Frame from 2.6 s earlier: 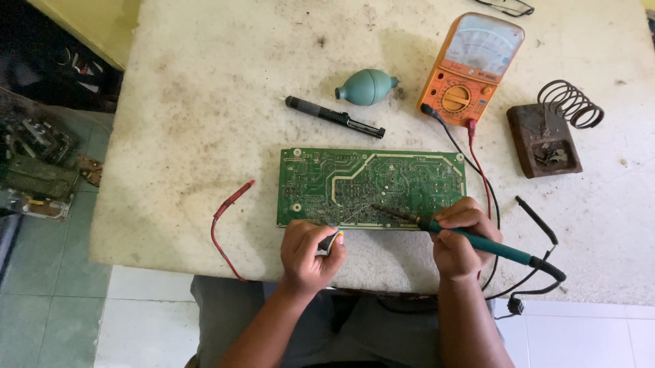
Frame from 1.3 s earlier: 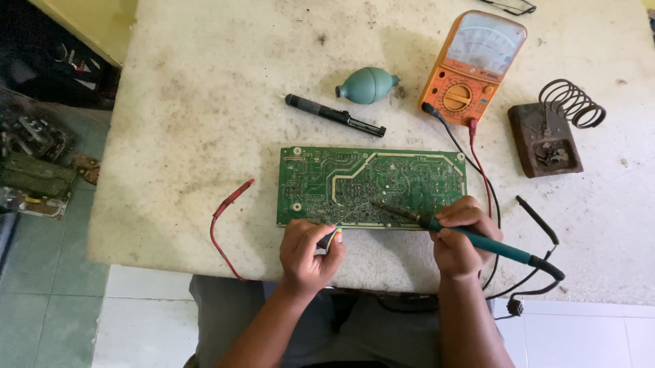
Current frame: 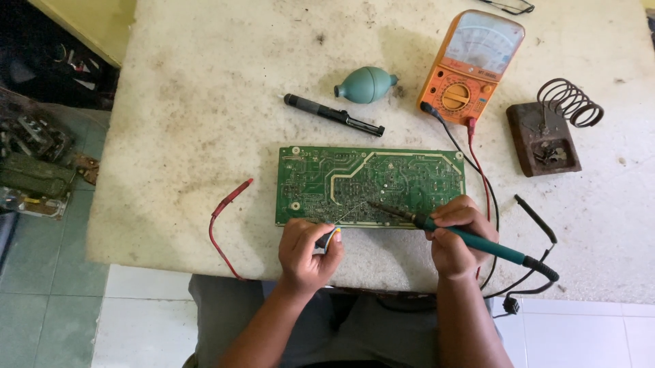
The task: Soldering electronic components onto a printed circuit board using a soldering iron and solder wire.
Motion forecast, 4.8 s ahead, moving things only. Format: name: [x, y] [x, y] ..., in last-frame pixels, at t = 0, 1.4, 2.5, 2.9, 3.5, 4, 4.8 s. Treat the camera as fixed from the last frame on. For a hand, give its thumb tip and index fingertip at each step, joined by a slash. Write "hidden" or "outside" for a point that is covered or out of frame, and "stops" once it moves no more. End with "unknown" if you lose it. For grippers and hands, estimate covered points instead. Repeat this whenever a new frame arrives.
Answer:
teal soldering iron: [467, 237] [467, 237] [467, 222] [520, 260] [528, 288] [518, 295] [504, 294]
blue and yellow solder wire spool: [330, 238] [330, 238] [321, 236] [326, 237] [377, 251] [398, 234] [384, 232]
left hand: [336, 233]/[334, 227] [337, 232]/[336, 225] [326, 233]/[322, 224] [324, 242]/[323, 226] [381, 250]/[384, 237] [405, 233]/[405, 223] [402, 229]/[403, 222]
right hand: [436, 231]/[441, 226] [437, 231]/[441, 226] [455, 222]/[461, 216] [507, 255]/[515, 242] [514, 272]/[521, 271] [501, 281]/[506, 275] [483, 276]/[488, 270]

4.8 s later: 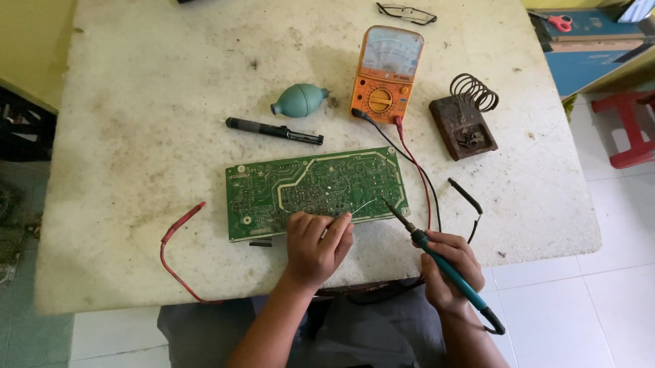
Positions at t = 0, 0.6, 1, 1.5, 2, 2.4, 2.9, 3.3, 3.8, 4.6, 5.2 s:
left hand: [349, 225]/[348, 218] [349, 224]/[349, 217] [349, 223]/[348, 217] [350, 223]/[349, 218] [350, 223]/[349, 217] [350, 222]/[349, 217] [350, 223]/[349, 217] [350, 222]/[349, 217] [351, 223]/[350, 217] [346, 221]/[344, 208] [344, 218]/[335, 210]

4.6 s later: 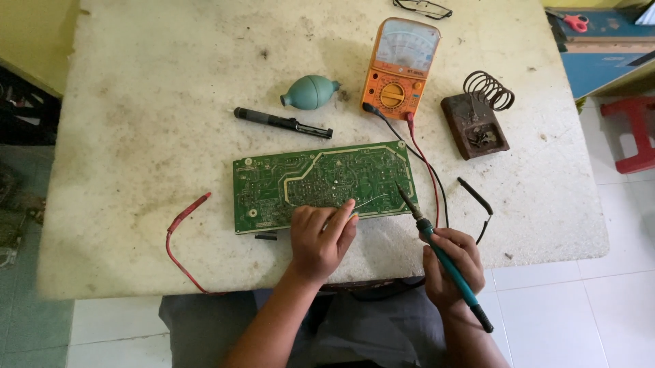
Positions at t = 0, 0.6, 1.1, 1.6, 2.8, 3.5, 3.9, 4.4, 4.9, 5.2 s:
teal soldering iron: [445, 259] [446, 259] [443, 259] [434, 257] [426, 256] stops
right hand: [427, 244]/[434, 238] [429, 246]/[434, 240] [425, 247]/[430, 239] [417, 250]/[430, 243] [406, 250]/[414, 244] stops

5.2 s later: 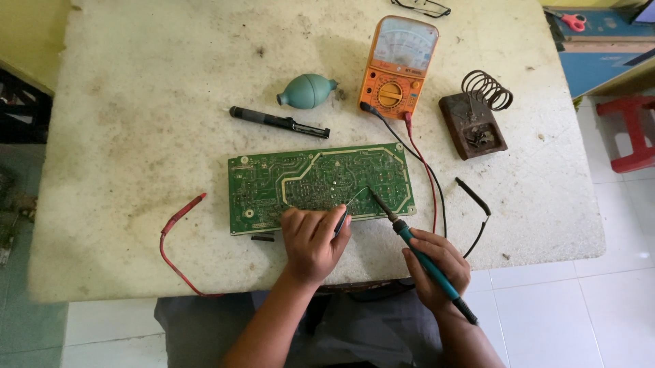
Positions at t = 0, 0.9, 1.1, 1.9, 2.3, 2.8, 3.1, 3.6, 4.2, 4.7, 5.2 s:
teal soldering iron: [423, 258] [480, 252] [517, 242] [557, 151] [543, 118] [527, 105] [523, 105] [516, 111] stops
blue and yellow solder wire spool: [339, 223] [166, 124] [159, 128] [164, 125] [163, 124] [169, 120] stops
green printed circuit board: [320, 189] [320, 189] [320, 189] [320, 189] [320, 189] [320, 189] [320, 189] [320, 189] [321, 187] [319, 185] [322, 211]
left hand: [348, 215]/[343, 210] [160, 115]/[144, 107] [152, 117]/[149, 122] [173, 133]/[156, 124] [184, 140]/[157, 123] [183, 136]/[165, 113] [135, 122]/[109, 105] [285, 271]/[291, 274] [295, 225]/[291, 223] [295, 217]/[303, 222] [296, 245]/[304, 251]
right hand: [405, 250]/[411, 244] [461, 240]/[479, 239] [503, 242]/[519, 241] [545, 148]/[561, 149] [524, 111]/[541, 111] [502, 99]/[514, 98] [501, 101]/[515, 101] [503, 102]/[512, 105] [485, 146]/[489, 138] [492, 161]/[496, 162] [490, 164]/[493, 163]

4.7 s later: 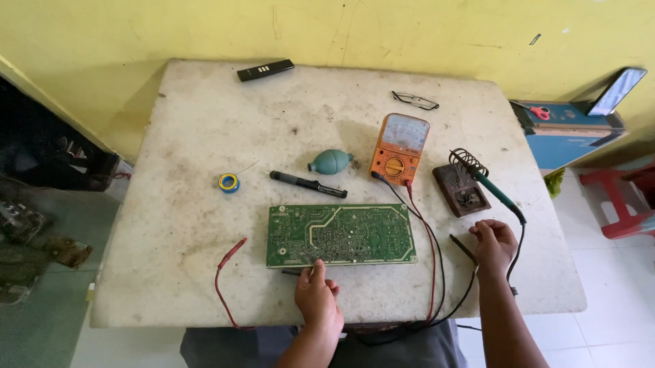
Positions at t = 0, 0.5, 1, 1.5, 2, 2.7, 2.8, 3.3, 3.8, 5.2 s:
green printed circuit board: [341, 235] [341, 257] stops
red multimeter probe: [232, 252] [232, 252] [232, 252] [230, 246] [250, 249] [299, 278] [305, 282] [309, 284] [308, 286] [313, 272]
black multimeter probe: [464, 249] [464, 249] [464, 246] [472, 254] [474, 254] [476, 254] [477, 255] [428, 242] [369, 233] [364, 240]
left hand: [318, 262]/[324, 266] [316, 287]/[322, 294] [264, 291]/[251, 278] [244, 251]/[215, 239] [237, 258]/[238, 251] [307, 276]/[297, 274] [311, 284]/[303, 284] [317, 288]/[306, 291] [314, 284]/[309, 280] [325, 276]/[316, 270]
right hand: [479, 223]/[483, 223] [478, 224]/[480, 224] [469, 253]/[464, 236] [465, 245]/[462, 243] [469, 247]/[466, 245] [471, 247]/[469, 245] [472, 247]/[471, 246] [417, 236]/[420, 235] [362, 236]/[363, 233] [352, 242]/[358, 243]

